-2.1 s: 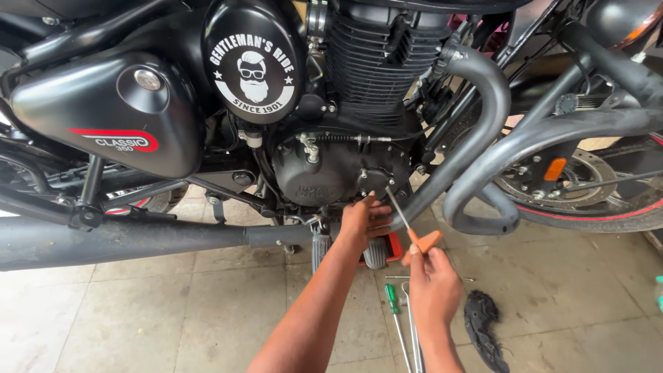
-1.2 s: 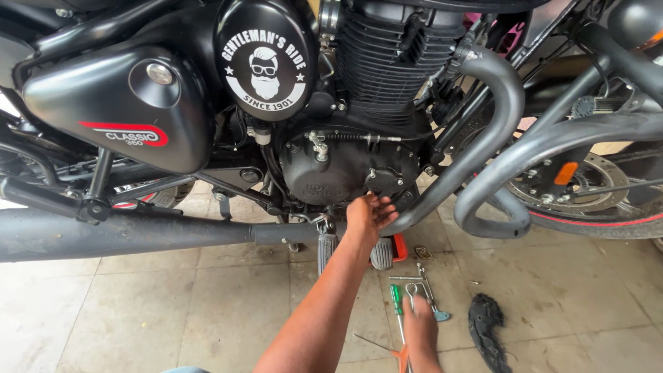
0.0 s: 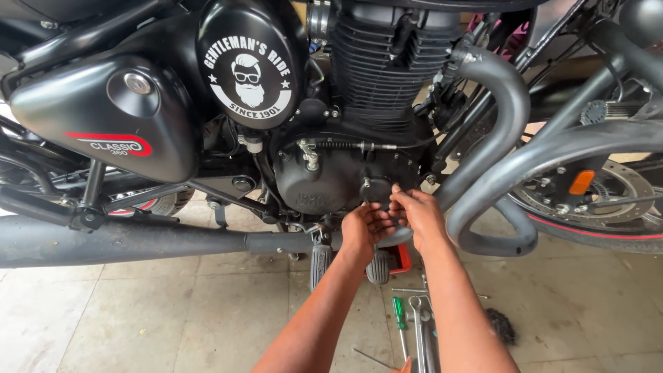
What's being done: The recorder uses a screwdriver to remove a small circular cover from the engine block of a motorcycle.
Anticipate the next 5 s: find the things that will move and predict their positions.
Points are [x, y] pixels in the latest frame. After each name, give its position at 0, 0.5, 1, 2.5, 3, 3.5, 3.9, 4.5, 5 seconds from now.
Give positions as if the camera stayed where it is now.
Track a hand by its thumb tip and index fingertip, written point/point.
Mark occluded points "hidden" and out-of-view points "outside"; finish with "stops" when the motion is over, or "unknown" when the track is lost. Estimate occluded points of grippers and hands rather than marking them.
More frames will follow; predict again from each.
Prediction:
left hand: [367, 204]/[378, 207] [367, 205]/[378, 208] [365, 207]/[378, 209] [369, 207]/[377, 211] [365, 209]/[376, 214] [361, 203]/[368, 203] [371, 179]/[366, 192] [369, 176]/[368, 192] [365, 175]/[371, 196]

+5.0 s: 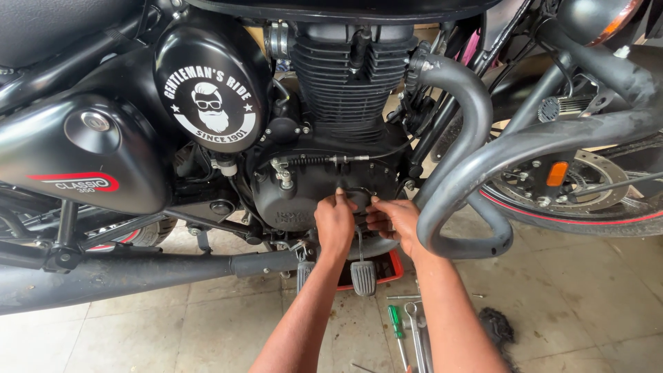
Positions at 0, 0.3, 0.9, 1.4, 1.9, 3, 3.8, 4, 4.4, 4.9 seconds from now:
small round engine cover: [359, 199] [360, 199] [362, 200] [361, 201] [359, 201] [361, 213] [365, 252] [360, 267] [329, 304] [359, 360]
left hand: [341, 188]/[350, 208] [346, 189]/[347, 207] [344, 185]/[353, 210] [349, 188]/[345, 208] [340, 190]/[354, 209] [345, 213]/[353, 227] [332, 230]/[341, 256] [326, 243]/[336, 263] [294, 275]/[311, 298] [309, 300]/[328, 326]
right hand: [374, 199]/[371, 212] [372, 199]/[376, 211] [370, 199]/[375, 209] [371, 200]/[375, 209] [370, 201]/[376, 211] [376, 220]/[380, 223] [376, 259]/[373, 250] [369, 270]/[365, 265] [349, 315]/[348, 304] [358, 302]/[353, 320]

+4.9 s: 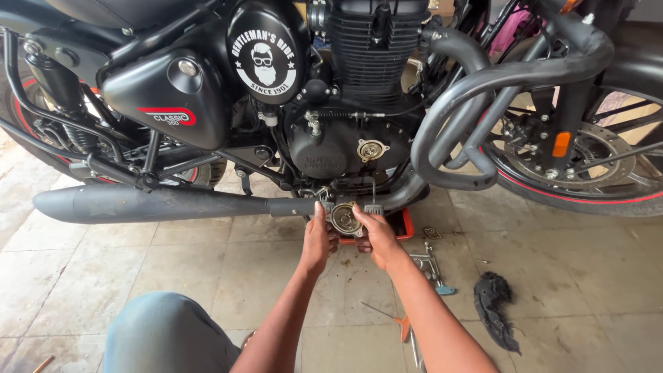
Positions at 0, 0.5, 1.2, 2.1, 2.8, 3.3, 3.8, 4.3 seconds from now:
small round engine cover: [345, 218] [343, 229] [378, 299] [374, 286] stops
cylindrical oil filter: [371, 150] [371, 150] [371, 150] [371, 150] [369, 144] [367, 149] [374, 165] [421, 224]
small silver bolts: hidden [322, 238] [333, 294] hidden [393, 288] stops
left hand: [319, 205]/[331, 227] [316, 220]/[319, 239] [333, 273]/[335, 285] [373, 267]/[363, 258] [318, 219]/[313, 213] [319, 219]/[313, 215] [321, 220]/[313, 216] [333, 215]/[325, 208]
right hand: [355, 207]/[350, 221] [359, 217]/[361, 232] [383, 299]/[387, 312] [402, 255]/[407, 263] [363, 148]/[370, 158] [367, 156]/[371, 159] [376, 175]/[371, 178] [426, 220]/[426, 226]

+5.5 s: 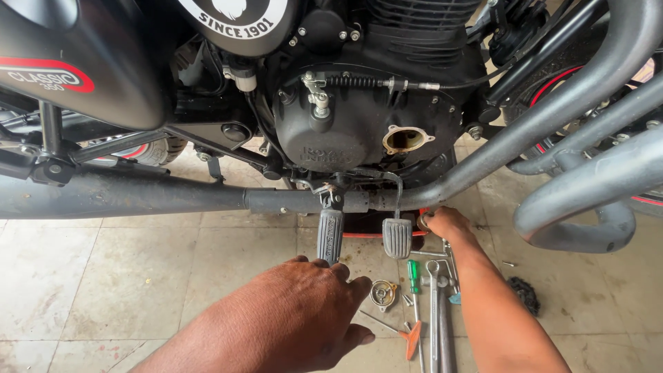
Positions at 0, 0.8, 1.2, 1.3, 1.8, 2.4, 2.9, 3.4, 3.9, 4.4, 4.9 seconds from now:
black rag: [523, 296] [523, 296] [523, 296] [523, 296] [523, 296] [523, 296] [523, 296] [523, 296] [516, 309] [492, 272] [352, 321]
left hand: [369, 343]/[356, 296] [361, 349]/[351, 297] [355, 346]/[351, 291] [352, 345]/[349, 293] [345, 347]/[340, 297] [336, 348]/[327, 309] [320, 336]/[318, 319] [332, 352]/[318, 311] outside/[342, 331] outside/[386, 339] [363, 326]/[359, 307]
right hand: [426, 217]/[435, 219] [410, 201]/[413, 195] [397, 190]/[401, 185] [397, 194]/[401, 188] [397, 195]/[396, 190] [383, 186]/[386, 182] [379, 188]/[385, 181] [413, 211]/[419, 205] [496, 335]/[518, 320] [530, 288]/[518, 278] [376, 321]/[364, 320]

